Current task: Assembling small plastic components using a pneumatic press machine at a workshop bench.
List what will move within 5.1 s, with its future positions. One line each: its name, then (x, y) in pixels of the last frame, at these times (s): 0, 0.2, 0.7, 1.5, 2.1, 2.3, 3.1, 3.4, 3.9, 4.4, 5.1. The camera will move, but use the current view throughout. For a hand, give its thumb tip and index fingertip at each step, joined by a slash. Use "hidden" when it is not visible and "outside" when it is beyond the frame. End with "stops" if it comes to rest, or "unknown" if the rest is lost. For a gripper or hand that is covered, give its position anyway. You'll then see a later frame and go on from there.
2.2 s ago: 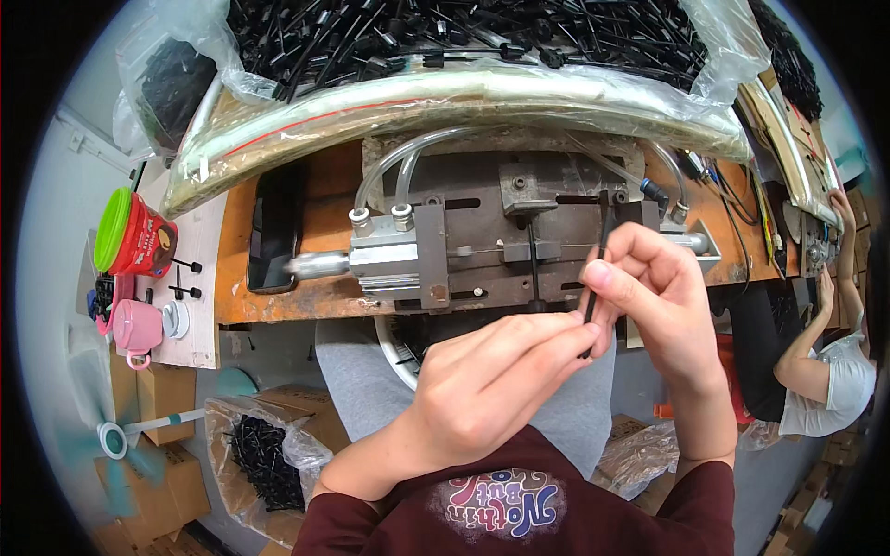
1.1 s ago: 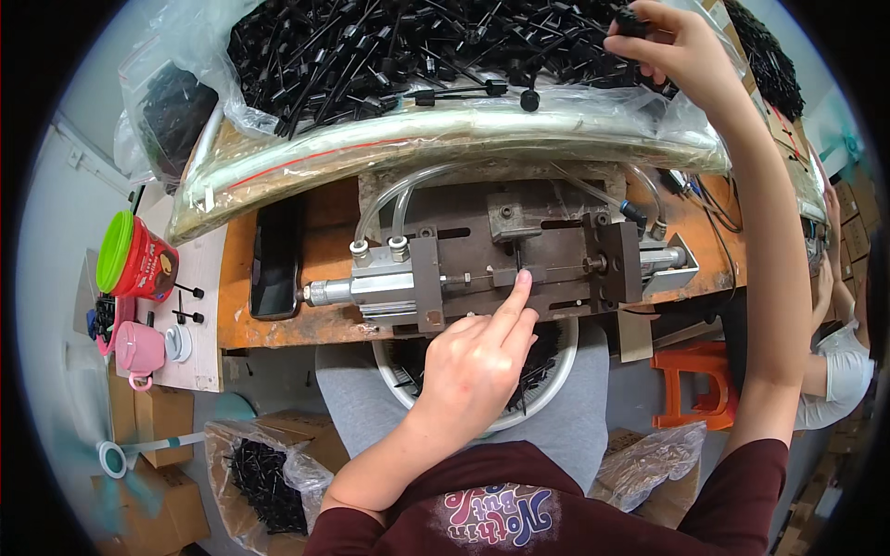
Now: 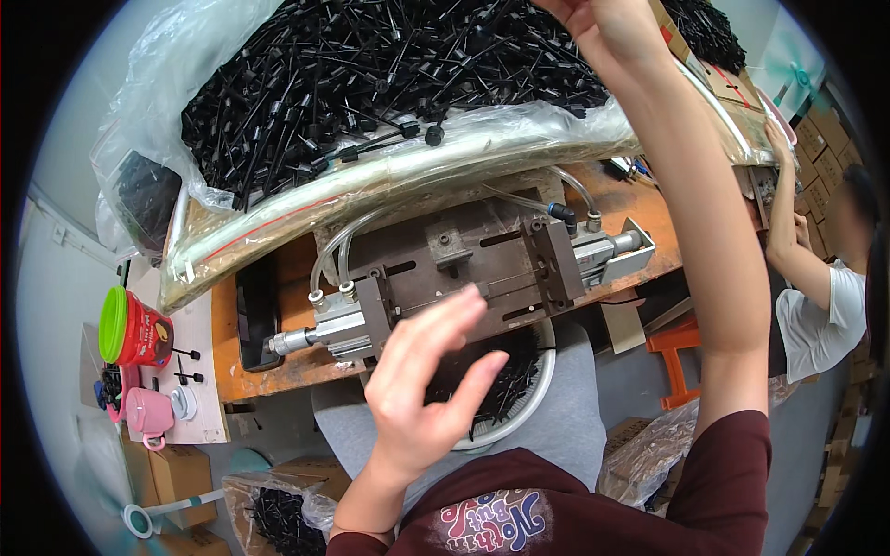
bunch of black plastic wands: (512, 53) (489, 80) (562, 232) (550, 339) (564, 293) (571, 286) (557, 347) (562, 352) (580, 333) (603, 344) (582, 352)
black plastic applicator wand: hidden (467, 163) (464, 313) (458, 306) hidden hidden hidden hidden hidden hidden hidden
black plastic applicator wand: hidden hidden hidden (510, 349) (493, 363) (461, 318) (480, 313) hidden hidden hidden hidden
black plastic applicator wand: hidden hidden hidden hidden hidden hidden (491, 401) (484, 392) (455, 349) (487, 368) (465, 338)
left hand: (484, 353)/(469, 300) (467, 321)/(403, 235) (481, 375)/(474, 343) (508, 409)/(498, 343) (514, 422)/(499, 384) (497, 388)/(485, 356) (485, 410)/(498, 368) (468, 433)/(468, 407) (450, 402)/(454, 381) (480, 411)/(486, 392) (470, 400)/(468, 381)
right hand: outside (520, 80)/(509, 73) (572, 249)/(573, 231) (573, 371)/(563, 349) (572, 308)/(574, 295) (576, 302)/(582, 288) (546, 366)/(536, 357) (552, 364)/(534, 350) (564, 342)/(554, 327) (589, 349)/(584, 336) (555, 360)/(555, 346)

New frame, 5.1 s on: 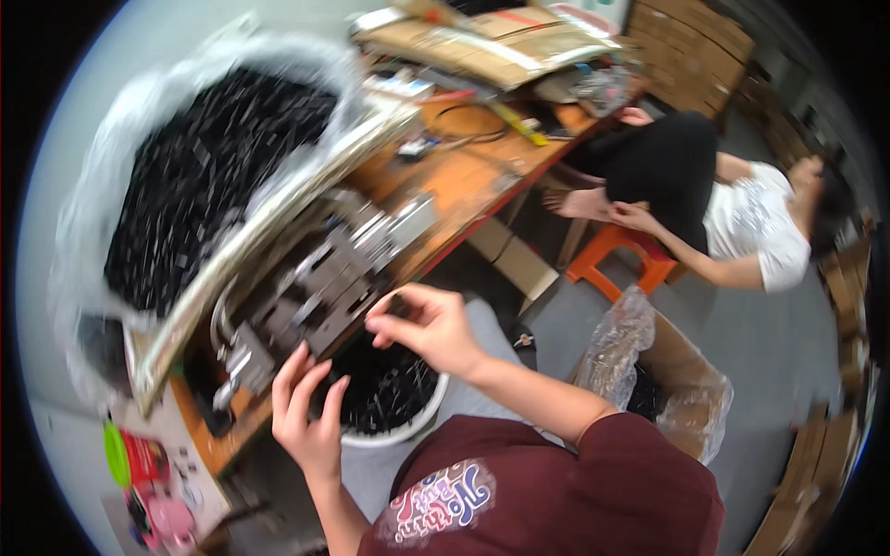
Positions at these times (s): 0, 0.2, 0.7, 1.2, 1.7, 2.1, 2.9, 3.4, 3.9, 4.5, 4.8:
bunch of black plastic wands: (395, 309) (387, 311) (374, 319) (359, 297) (354, 290) (336, 308) (307, 310) hidden hidden hidden hidden
black plastic applicator wand: (306, 338) (313, 346) (306, 310) (311, 324) hidden hidden hidden hidden hidden hidden hidden
black plastic applicator wand: hidden hidden hidden (351, 322) (314, 311) (311, 308) hidden hidden hidden hidden hidden
left hand: (339, 382)/(324, 366) (337, 369)/(322, 354) (346, 346)/(330, 332) (369, 373)/(342, 343) (346, 352)/(332, 338) (347, 351)/(332, 336) (404, 413)/(387, 391) (359, 426)/(356, 421) (402, 477)/(412, 459) outside (291, 548)/(305, 553)
right hand: (373, 323)/(372, 314) (371, 325)/(362, 310) (368, 334)/(361, 320) (362, 331)/(346, 327) (360, 328)/(345, 308) (358, 339)/(342, 322) (346, 355)/(338, 342) (393, 409)/(382, 398) (413, 424)/(401, 412) (412, 431)/(402, 421) (396, 431)/(380, 420)

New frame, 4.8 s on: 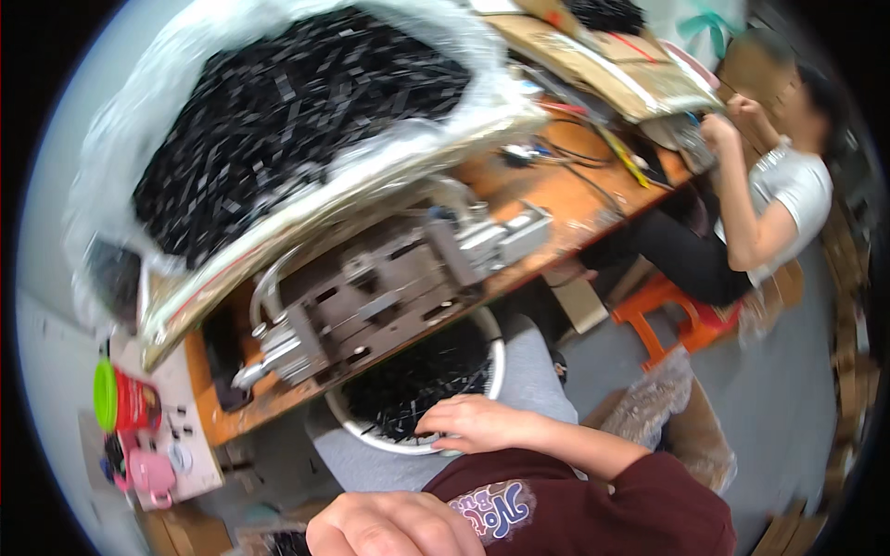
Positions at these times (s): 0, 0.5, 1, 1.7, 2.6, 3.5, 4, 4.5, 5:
black plastic applicator wand: hidden hidden (277, 177) (356, 335) (378, 315) hidden hidden hidden hidden
black plastic applicator wand: hidden hidden hidden (402, 277) (435, 311) (386, 295) hidden hidden hidden
black plastic applicator wand: hidden hidden hidden hidden hidden (321, 135) (346, 288) (382, 304) (384, 312)
left hand: outside (461, 495)/(460, 477) (460, 473)/(463, 452) (409, 385)/(390, 356) (439, 376)/(421, 337) (419, 352)/(406, 336) (370, 335)/(335, 321) (417, 357)/(398, 340) (404, 352)/(392, 340)
right hand: (436, 447)/(422, 431) (346, 171)/(334, 157) (294, 179)/(276, 173) (429, 323)/(400, 305) (421, 314)/(438, 318) (324, 147)/(312, 140) (375, 325)/(336, 290) (361, 126)/(343, 88) (340, 148)/(336, 141)

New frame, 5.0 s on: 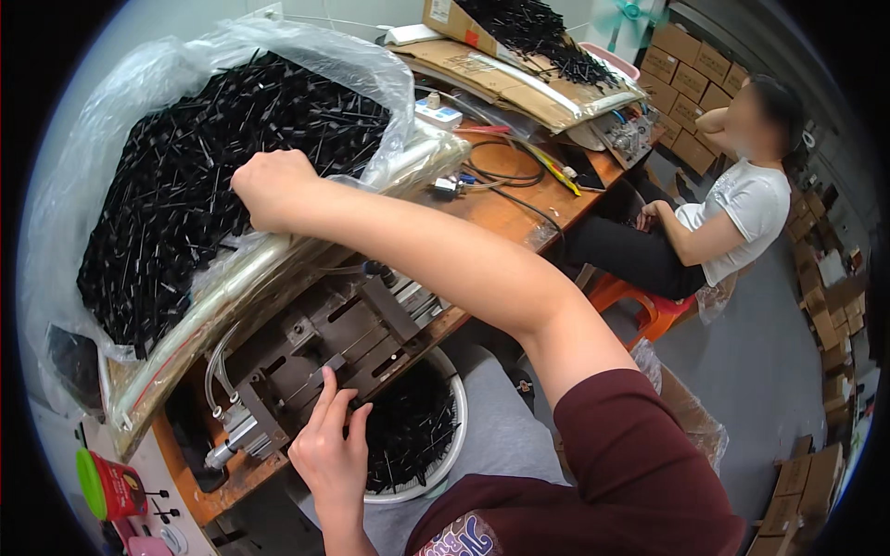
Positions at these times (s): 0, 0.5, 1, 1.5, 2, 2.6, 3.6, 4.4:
black plastic applicator wand: hidden hidden (580, 84) (402, 431) (357, 415) (331, 383) (324, 365) hidden
left hand: (359, 411)/(344, 402) (376, 445)/(362, 432) (412, 480)/(390, 452) (414, 462)/(402, 441) (386, 461)/(375, 447) (358, 425)/(346, 411) (362, 413)/(352, 402) (341, 449)/(286, 418)
right hand: (262, 212)/(257, 204) (284, 168)/(282, 156) (569, 83)/(561, 87) (393, 420)/(404, 412) (673, 198)/(643, 148) (294, 281)/(299, 268) (274, 198)/(271, 168) (303, 310)/(249, 309)

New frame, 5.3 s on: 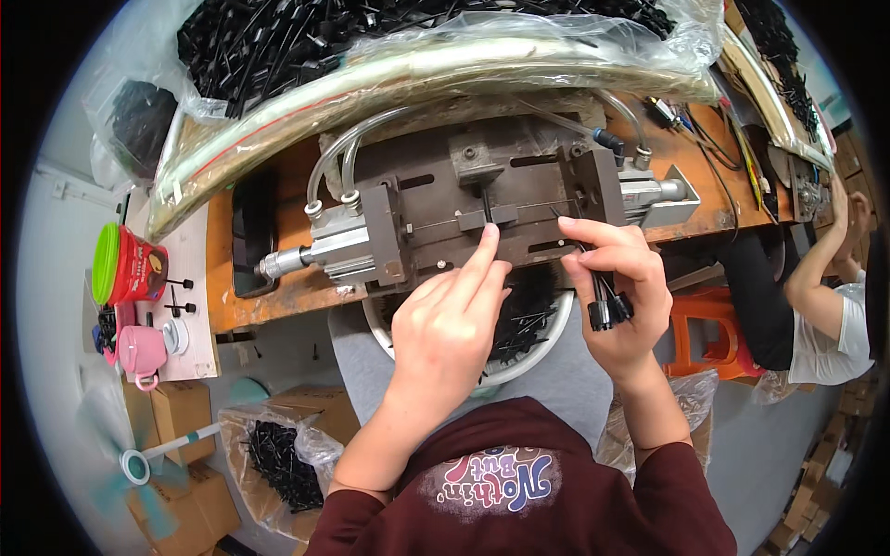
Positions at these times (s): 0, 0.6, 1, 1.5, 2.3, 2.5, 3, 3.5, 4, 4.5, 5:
bunch of black plastic wands: (601, 285) (599, 257) (586, 258) (588, 278) (606, 274) (612, 273) (555, 252) (492, 214) (471, 211) hidden hidden
black plastic applicator wand: hidden hidden hidden hidden (487, 269) (495, 226) (488, 213) (497, 317) (501, 382) hidden hidden
left hand: (496, 297)/(493, 273) (499, 290)/(495, 266) (499, 291)/(498, 265) (503, 293)/(501, 268) (506, 328)/(508, 288) (505, 299)/(508, 271) (494, 290)/(496, 263) (485, 395)/(489, 379) (496, 393)/(506, 376) (430, 345)/(431, 328) (364, 316)/(350, 301)
right hand: (559, 262)/(583, 254) (587, 260)/(579, 217) (589, 277)/(571, 224) (578, 262)/(571, 239) (564, 259)/(554, 231) (575, 279)/(596, 222) (546, 308)/(557, 267) (513, 295)/(508, 269) (486, 288)/(497, 274) (470, 383)/(464, 366) (486, 346)/(484, 333)

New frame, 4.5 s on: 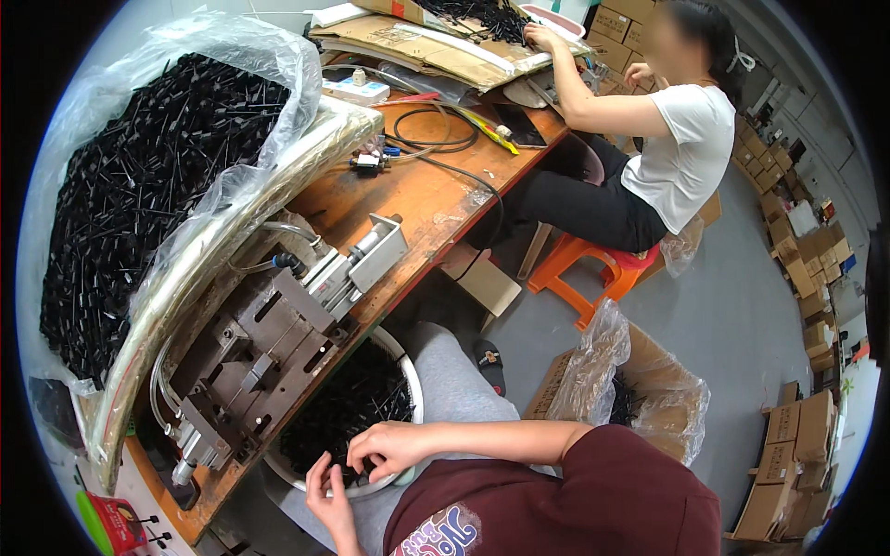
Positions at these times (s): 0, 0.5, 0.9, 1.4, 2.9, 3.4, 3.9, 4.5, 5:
left hand: (336, 469)/(327, 457) (288, 477)/(272, 471) (291, 475)/(262, 463) (293, 480)/(263, 464) (315, 472)/(290, 475) (310, 484)/(290, 487) (377, 474)/(345, 453) (384, 468)/(349, 442) (418, 476)/(397, 446)
right hand: (377, 480)/(363, 470) (375, 442)/(363, 435) (389, 452)/(379, 449) (389, 449)/(382, 445) (396, 442)/(387, 439) (203, 249)/(185, 243) (220, 198)/(212, 192) (187, 219)/(175, 218) (170, 175)/(153, 169)

